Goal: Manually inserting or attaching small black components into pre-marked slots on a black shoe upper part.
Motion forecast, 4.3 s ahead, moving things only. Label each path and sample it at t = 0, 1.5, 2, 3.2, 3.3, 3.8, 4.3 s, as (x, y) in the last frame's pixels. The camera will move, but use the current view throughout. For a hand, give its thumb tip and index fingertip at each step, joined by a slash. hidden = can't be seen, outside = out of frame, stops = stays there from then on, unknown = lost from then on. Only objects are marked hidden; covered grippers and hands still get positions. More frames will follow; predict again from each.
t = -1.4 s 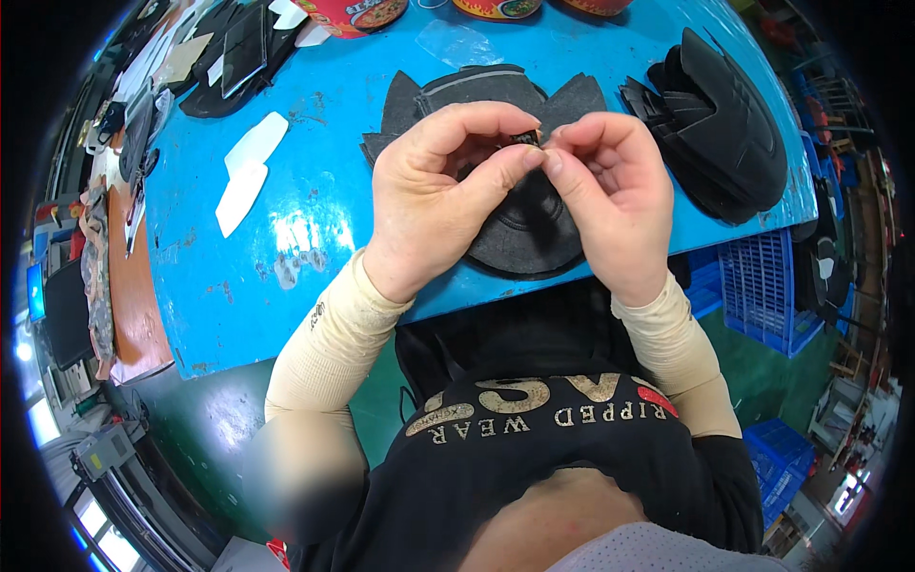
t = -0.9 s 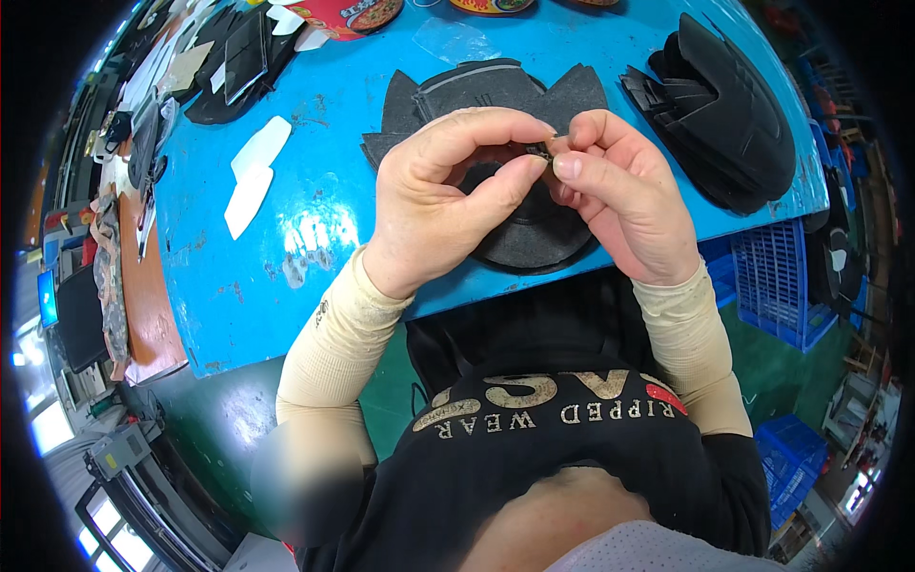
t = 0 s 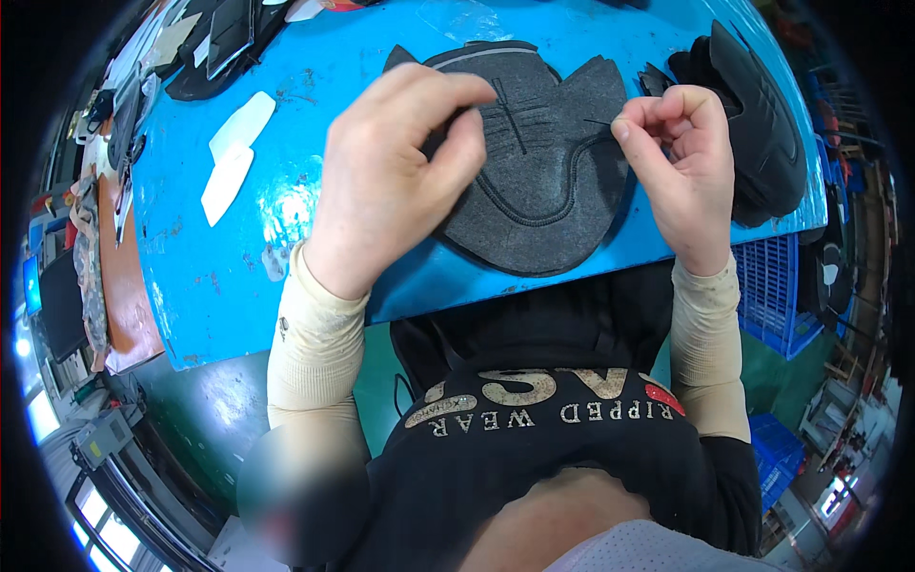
small card of black strips: hidden hidden hidden (524, 110) (500, 96) hidden hidden
thin black strip: (598, 122) (541, 126) (539, 121) hidden hidden hidden hidden
thin black strip: hidden hidden hidden hidden (566, 86) (536, 111) (540, 111)
left hand: (466, 116)/(487, 96) (506, 168)/(527, 137) (502, 149)/(520, 122) (537, 131)/(534, 82) (510, 116)/(512, 82) (485, 144)/(501, 131) (494, 151)/(527, 119)
right hand: (620, 123)/(650, 106) (587, 139)/(569, 126) (582, 133)/(564, 120) (579, 112)/(587, 104) (598, 87)/(612, 83) (563, 103)/(576, 98) (562, 109)/(564, 99)

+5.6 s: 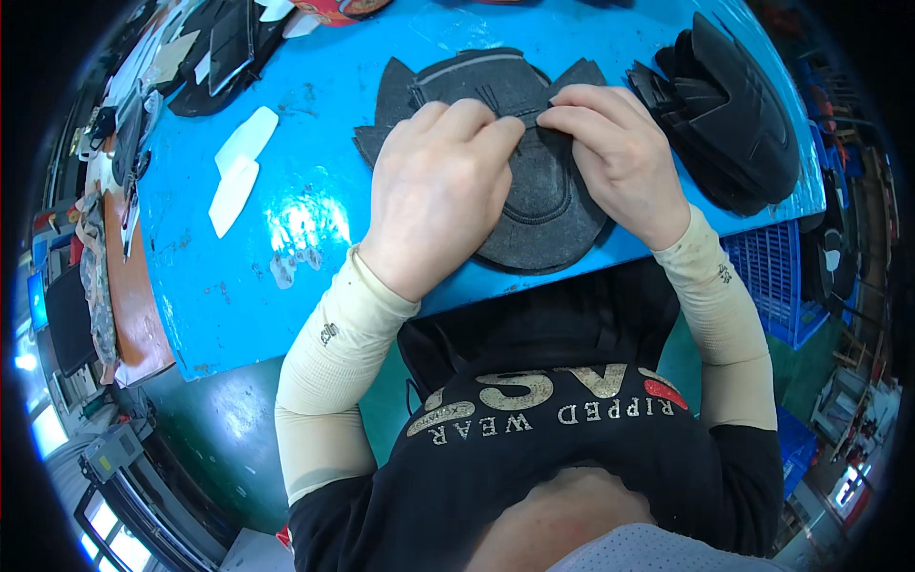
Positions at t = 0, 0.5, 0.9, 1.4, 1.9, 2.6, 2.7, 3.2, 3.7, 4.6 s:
small card of black strips: hidden (503, 111) (476, 97) (494, 106) hidden hidden hidden (473, 101) (492, 112) hidden
left hand: (497, 149)/(512, 119) (517, 126)/(510, 89) (502, 115)/(497, 77) (515, 122)/(515, 84) (451, 137)/(460, 120) (465, 165)/(481, 137) (465, 163)/(479, 136) (485, 117)/(484, 87) (513, 117)/(510, 79) (461, 159)/(469, 139)
right hand: (571, 128)/(557, 116) (537, 125)/(534, 99) (554, 115)/(553, 90) (571, 112)/(571, 96) (521, 119)/(529, 103) (565, 109)/(534, 95) (560, 122)/(526, 115) (565, 96)/(546, 66) (545, 117)/(532, 90) (536, 126)/(522, 122)

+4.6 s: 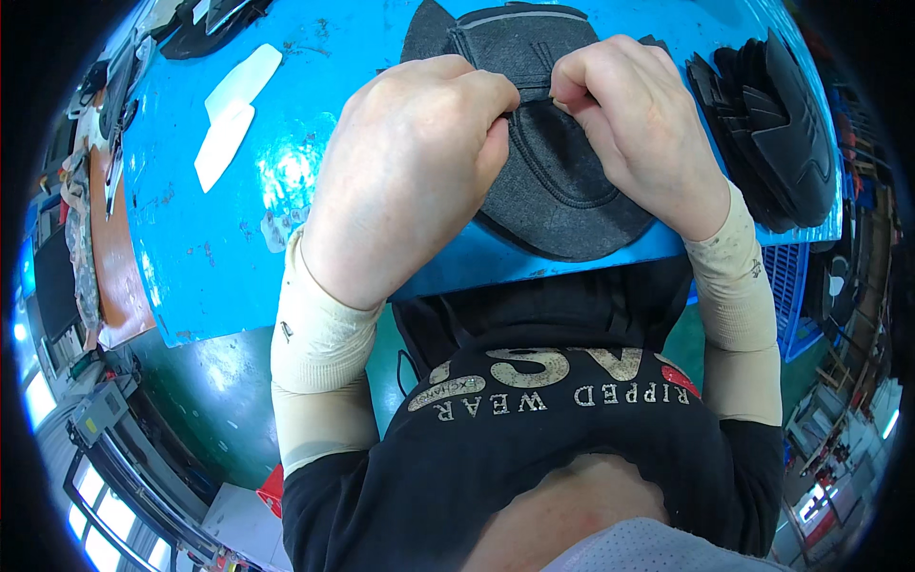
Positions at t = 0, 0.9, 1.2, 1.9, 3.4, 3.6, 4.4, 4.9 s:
left hand: (493, 119)/(505, 99) (492, 138)/(520, 111) (492, 133)/(516, 109) (361, 126)/(362, 103) outside (324, 11)/outside unknown
right hand: (581, 97)/(570, 90) (617, 109)/(586, 86) (592, 125)/(565, 113) (611, 155)/(597, 143) (621, 151)/(604, 135) (588, 159)/(578, 146) (521, 154)/(518, 148) (519, 160)/(523, 156)

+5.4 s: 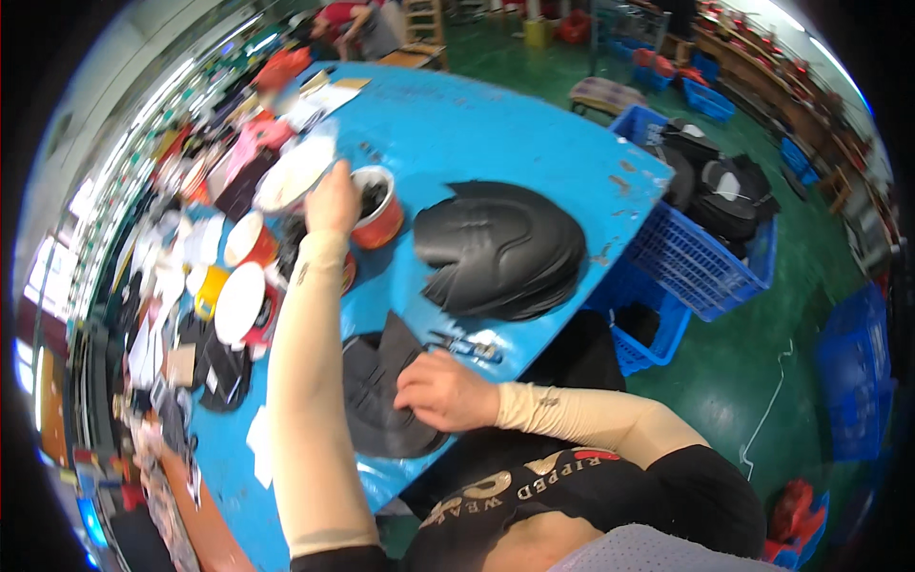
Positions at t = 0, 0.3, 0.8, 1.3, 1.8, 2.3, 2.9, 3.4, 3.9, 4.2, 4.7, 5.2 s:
small card of black strips: hidden hidden (346, 175) (380, 382) (364, 391) (375, 394) hidden hidden hidden hidden hidden hidden
left hand: (349, 180)/(346, 176) (357, 172)/(351, 165) (335, 172)/(340, 169) (380, 385)/(372, 365) (360, 398)/(358, 384) (368, 402)/(363, 388) (363, 393)/(358, 380) (344, 390)/(343, 378) (340, 388)/(342, 376) (350, 390)/(354, 378) (397, 407)/(395, 387) (387, 416)/(384, 387)
right hand: (417, 407)/(408, 406) (421, 403)/(411, 400) (414, 403)/(404, 402) (399, 388)/(400, 372) (377, 398)/(380, 385) (382, 400)/(388, 384) (413, 363)/(421, 339) (416, 351)/(410, 339) (417, 367)/(409, 358) (413, 368)/(404, 361) (417, 360)/(401, 362) (412, 390)/(410, 388)

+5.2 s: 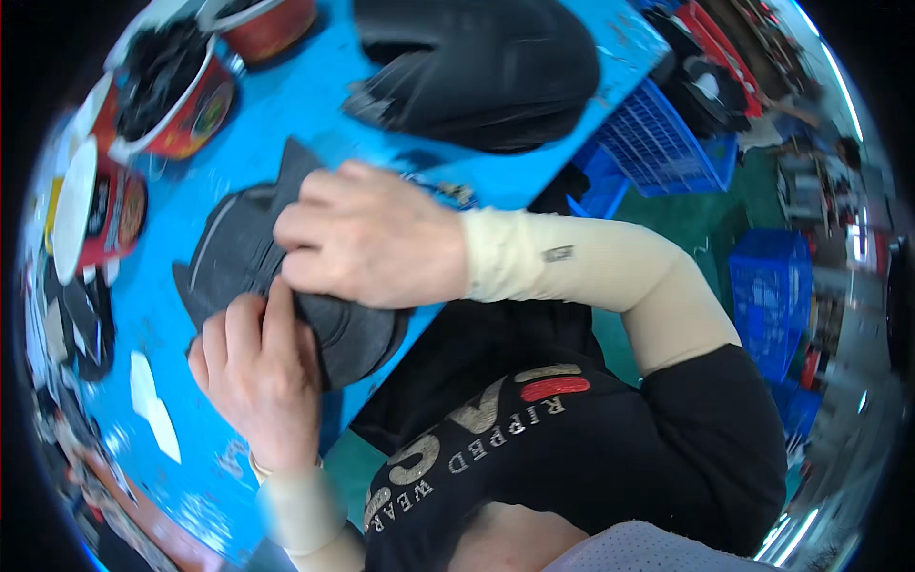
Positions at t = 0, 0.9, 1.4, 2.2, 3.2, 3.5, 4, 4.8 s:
left hand: (289, 324)/(277, 277) (200, 342)/(194, 317) (216, 318)/(194, 301) (261, 336)/(260, 317) (285, 338)/(280, 305) (290, 337)/(281, 306) (290, 341)/(283, 312) (292, 337)/(284, 303)
right hand: (322, 274)/(318, 270) (238, 339)/(240, 304) (254, 278)/(262, 235) (292, 270)/(272, 269) (324, 244)/(283, 268) (302, 261)/(271, 249) (299, 271)/(276, 283) (300, 265)/(277, 278)

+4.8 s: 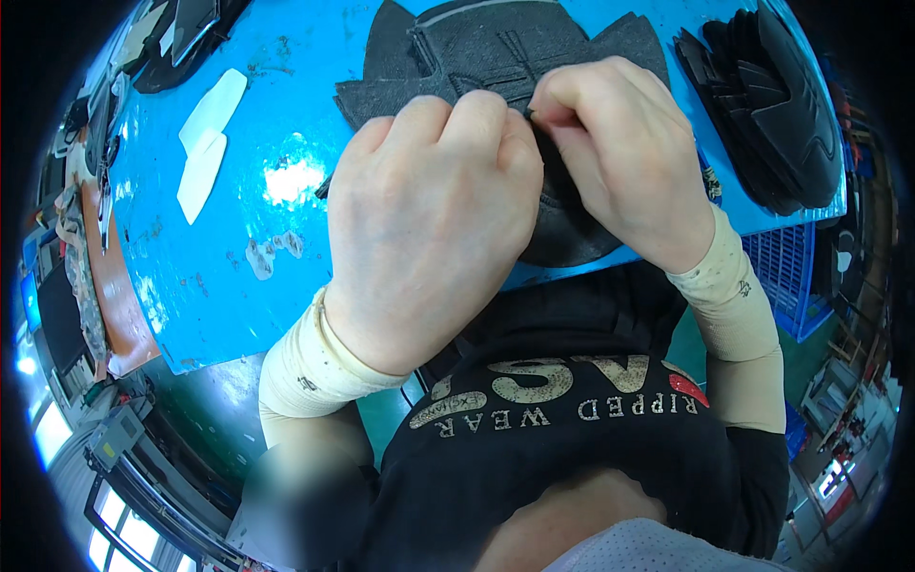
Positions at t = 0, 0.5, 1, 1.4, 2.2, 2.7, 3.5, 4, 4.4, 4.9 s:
black shoe upper: (540, 132) (540, 132) (540, 132) (540, 132) (705, 71) (787, 107) stops
small card of black strips: hidden hidden hidden hidden hidden (547, 86) (551, 108) (560, 114) hidden hidden
thin black strip: hidden hidden hidden hidden hidden hidden hidden hidden (592, 87) (554, 101)
left hand: (483, 167)/(506, 130) (480, 169)/(502, 130) (479, 148)/(509, 119) (481, 141)/(519, 110) (301, 20)/outside (529, 98)/(544, 53) (549, 132)/(555, 83) (554, 135)/(560, 100) (481, 88)/(494, 63) (496, 113)/(517, 91)
right hand: (565, 114)/(556, 102) (577, 135)/(542, 117) (631, 122)/(600, 103) (609, 122)/(576, 89) (829, 143)/(820, 130) (773, 158)/(806, 145) (573, 126)/(595, 107) (588, 134)/(616, 105) (620, 98)/(654, 89) (583, 98)/(610, 89)

